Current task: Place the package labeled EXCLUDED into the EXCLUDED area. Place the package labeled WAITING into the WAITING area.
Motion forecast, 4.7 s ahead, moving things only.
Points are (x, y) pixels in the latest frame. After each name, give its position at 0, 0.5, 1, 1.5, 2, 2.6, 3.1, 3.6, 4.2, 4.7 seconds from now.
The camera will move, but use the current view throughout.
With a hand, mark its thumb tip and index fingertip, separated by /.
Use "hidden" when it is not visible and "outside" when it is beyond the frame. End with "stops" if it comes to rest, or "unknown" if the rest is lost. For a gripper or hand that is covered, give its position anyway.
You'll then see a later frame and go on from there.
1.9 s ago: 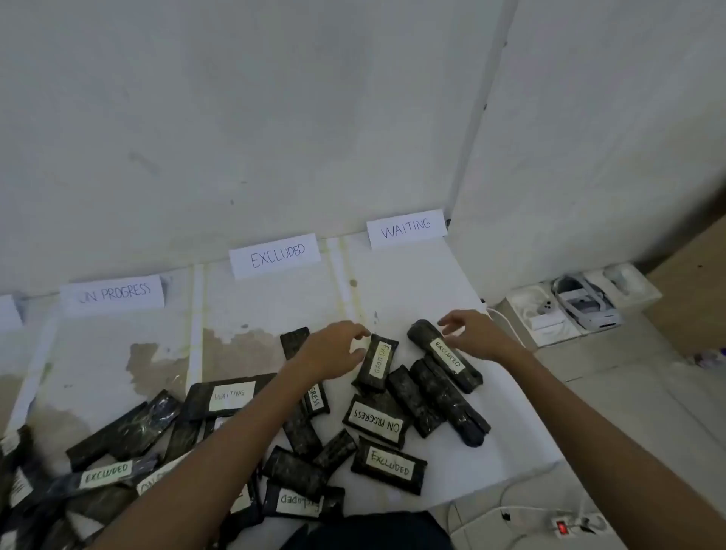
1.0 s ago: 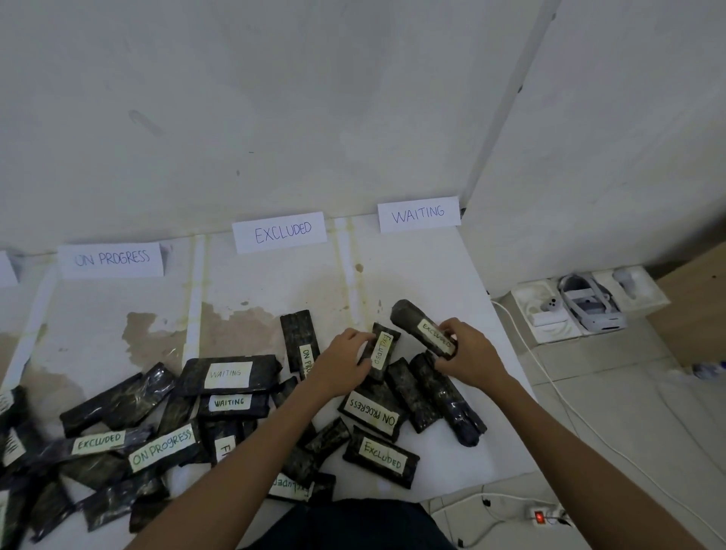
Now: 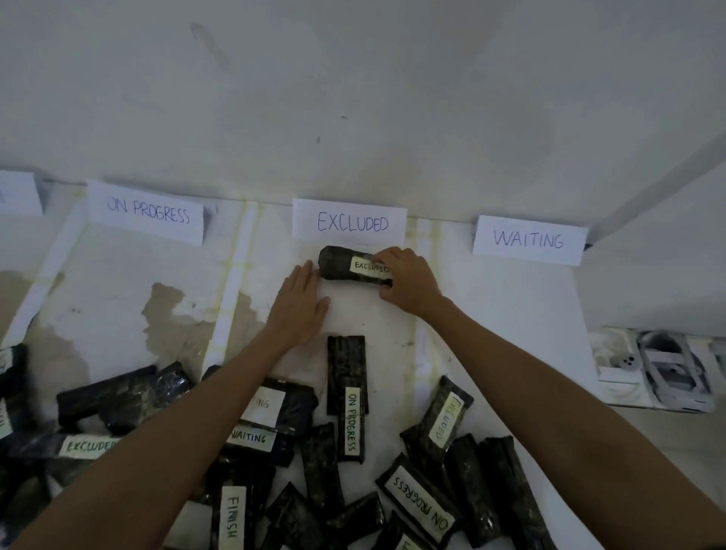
short black package labeled EXCLUDED: (444, 417) (444, 417) (454, 414) (413, 390) (318, 342) (288, 262) stops
small flat black package labeled WAITING: (346, 363) (346, 363) (346, 363) (346, 363) (346, 363) (346, 363) (346, 363) (346, 354) (322, 367) (344, 353)
left hand: (324, 296)/(310, 266) (330, 312)/(323, 278) (465, 445)/(447, 383) (417, 401)/(407, 383) (277, 385)/(308, 343) (270, 274)/(279, 245) (276, 293)/(285, 266) (289, 379)/(302, 351) (316, 387)/(313, 350) (329, 390)/(329, 324)
right hand: (386, 291)/(378, 266) (395, 297)/(387, 264) (463, 386)/(466, 361) (422, 424)/(424, 405) (329, 361)/(317, 346) (357, 280)/(356, 255) (352, 302)/(358, 276) (333, 361)/(354, 345) (333, 367)/(341, 348) (367, 355)/(381, 339)

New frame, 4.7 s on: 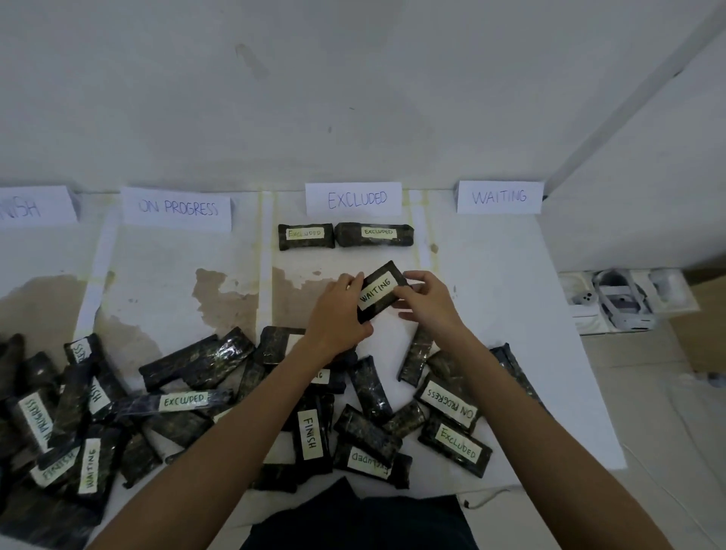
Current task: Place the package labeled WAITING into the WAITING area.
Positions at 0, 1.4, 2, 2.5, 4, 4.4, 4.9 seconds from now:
small flat black package labeled WAITING: (378, 290) (526, 232) stops
long black roll package labeled WAITING: (516, 372) (516, 372) (516, 372) (536, 368) (477, 250) (468, 233) (467, 234)
left hand: (369, 322)/(360, 273) (510, 248)/(514, 219) (504, 350)/(503, 329) (500, 362)/(495, 333) (456, 268)/(460, 242) (462, 245)/(455, 222) (465, 259)/(466, 236)
right hand: (396, 288)/(403, 278) (548, 256)/(549, 233) (530, 351)/(523, 331) (526, 374)/(530, 351) (508, 233)/(501, 226) (518, 250)/(510, 236) (515, 262)/(508, 248)

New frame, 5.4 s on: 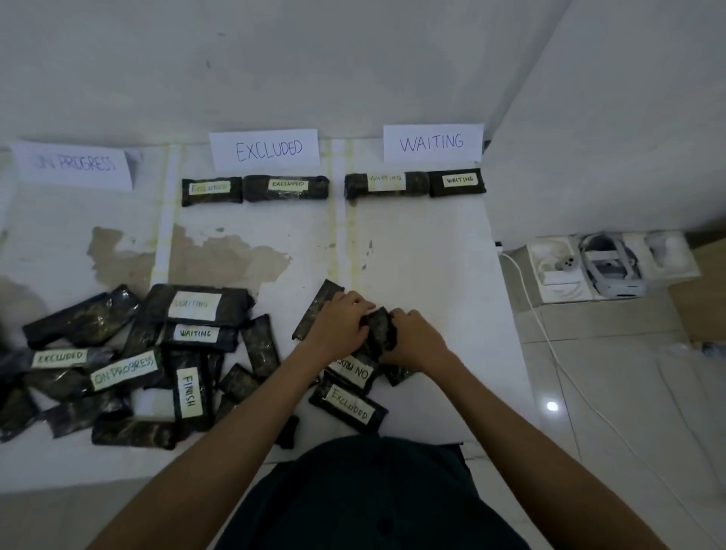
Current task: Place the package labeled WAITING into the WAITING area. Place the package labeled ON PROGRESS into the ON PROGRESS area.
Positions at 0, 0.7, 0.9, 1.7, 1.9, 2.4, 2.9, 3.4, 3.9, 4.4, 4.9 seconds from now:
medium black package labeled WAITING: (383, 338) (353, 309) (343, 306) (458, 228) stops
slim black package labeled ON PROGRESS: (316, 308) (316, 308) (316, 308) (316, 308) (316, 308) (316, 308) (328, 302) (364, 308) (350, 293) (292, 236) (210, 238)
left hand: (366, 323)/(372, 303) (333, 319)/(318, 292) (322, 317)/(305, 291) (416, 252)/(414, 220) (421, 242)/(421, 209) (396, 261)/(394, 237) (325, 316)/(316, 295) (358, 319)/(360, 307) (352, 316)/(335, 281) (277, 251)/(277, 224) (197, 253)/(200, 227)
right hand: (377, 356)/(390, 322) (366, 338)/(368, 298) (354, 334)/(357, 293) (481, 240)/(470, 215) (482, 231)/(471, 210) (442, 261)/(435, 232) (394, 309)/(382, 289) (377, 290)/(372, 276) (365, 283)/(366, 267) (313, 249)/(316, 219) (232, 248)/(232, 219)

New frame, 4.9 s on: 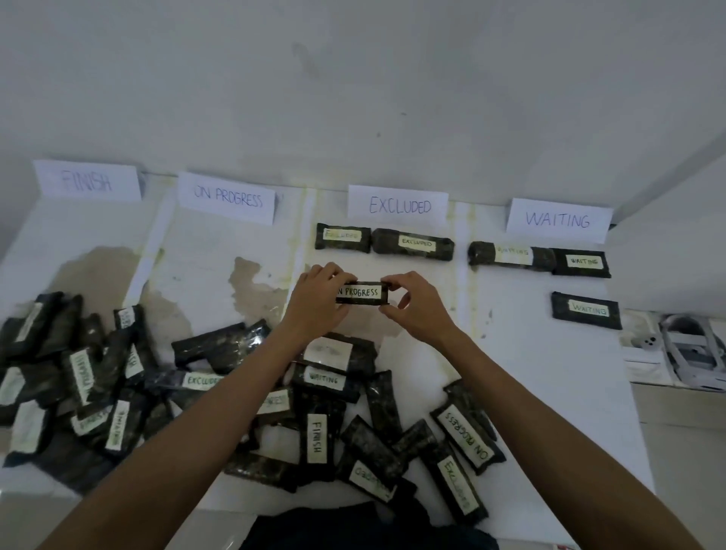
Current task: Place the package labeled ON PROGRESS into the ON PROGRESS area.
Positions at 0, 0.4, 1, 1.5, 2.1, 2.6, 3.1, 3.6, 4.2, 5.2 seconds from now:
slim black package labeled ON PROGRESS: (360, 293) (278, 272) (268, 240) (259, 237) stops
large black package labeled WAITING: (331, 353) (331, 353) (331, 353) (331, 353) (346, 343) (467, 327) (502, 299) (511, 298) stops
small black package labeled ON PROGRESS: (466, 403) (466, 403) (466, 403) (466, 403) (466, 403) (466, 403) (466, 403) (466, 403) (454, 393) (443, 375)
left hand: (345, 304)/(350, 279) (260, 273)/(268, 256) (252, 243)/(260, 225) (254, 266)/(264, 248) (320, 343)/(319, 306) (405, 340)/(409, 300) (462, 327)/(460, 292) (470, 334)/(465, 296) (459, 398)/(448, 375) (425, 372)/(418, 353)
right hand: (381, 306)/(382, 278) (313, 289)/(316, 263) (290, 265)/(287, 249) (310, 314)/(308, 293) (362, 370)/(356, 319) (482, 357)/(480, 309) (517, 321)/(512, 281) (522, 321)/(520, 280) (462, 411)/(468, 390) (457, 397)/(452, 366)

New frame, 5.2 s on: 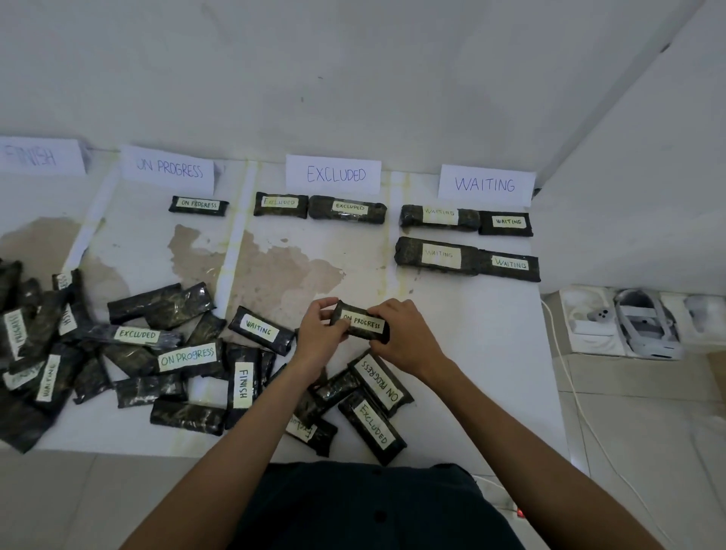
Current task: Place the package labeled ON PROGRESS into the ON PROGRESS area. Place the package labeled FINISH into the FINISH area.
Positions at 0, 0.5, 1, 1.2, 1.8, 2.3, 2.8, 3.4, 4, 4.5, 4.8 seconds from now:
small black package labeled ON PROGRESS: (362, 322) (271, 278) (194, 241) (193, 232) stops
black package labeled FINISH: (180, 306) (180, 306) (180, 306) (180, 306) (173, 307) (162, 293) (162, 293) (97, 264) (43, 197) (65, 199) (69, 198)
left hand: (343, 318)/(338, 301) (224, 284)/(224, 262) (157, 259)/(162, 239) (160, 251)/(166, 232) (156, 293)/(166, 276) (145, 305)/(146, 274) (141, 303)/(142, 271) (58, 268)/(59, 241) outside/(1, 197) (19, 218)/(29, 199) outside/(7, 228)
right hand: (372, 339)/(369, 312) (281, 295)/(281, 270) (205, 250)/(204, 233) (203, 242)/(202, 224) (177, 294)/(184, 275) (169, 297)/(161, 287) (162, 310)/(164, 292) (92, 282)/(98, 256) (40, 209)/(44, 191) (59, 213)/(66, 193) (26, 227)/(34, 213)

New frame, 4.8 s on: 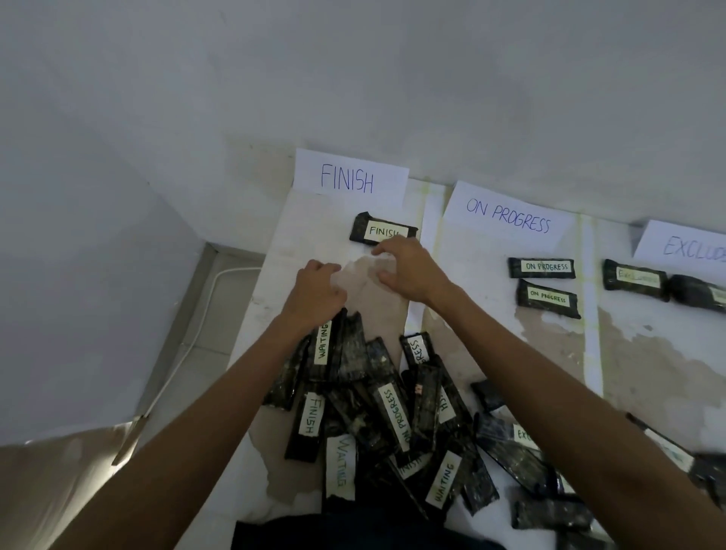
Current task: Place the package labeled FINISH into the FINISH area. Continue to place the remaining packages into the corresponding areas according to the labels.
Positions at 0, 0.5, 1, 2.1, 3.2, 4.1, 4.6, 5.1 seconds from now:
flat black package labeled WAITING: (326, 344) (342, 335) (503, 386) outside outside stops
wide black package labeled ON PROGRESS: outside outside outside outside outside outside (651, 395) (563, 339)
left hand: (341, 290)/(338, 266) (351, 365)/(331, 312) (503, 420)/(489, 351) outside outside outside (646, 422)/(634, 368) (543, 353)/(546, 312)
right hand: (376, 273)/(375, 254) (386, 332)/(381, 313) (527, 388)/(526, 359) outside outside outside (715, 397)/(699, 382) (589, 344)/(583, 328)

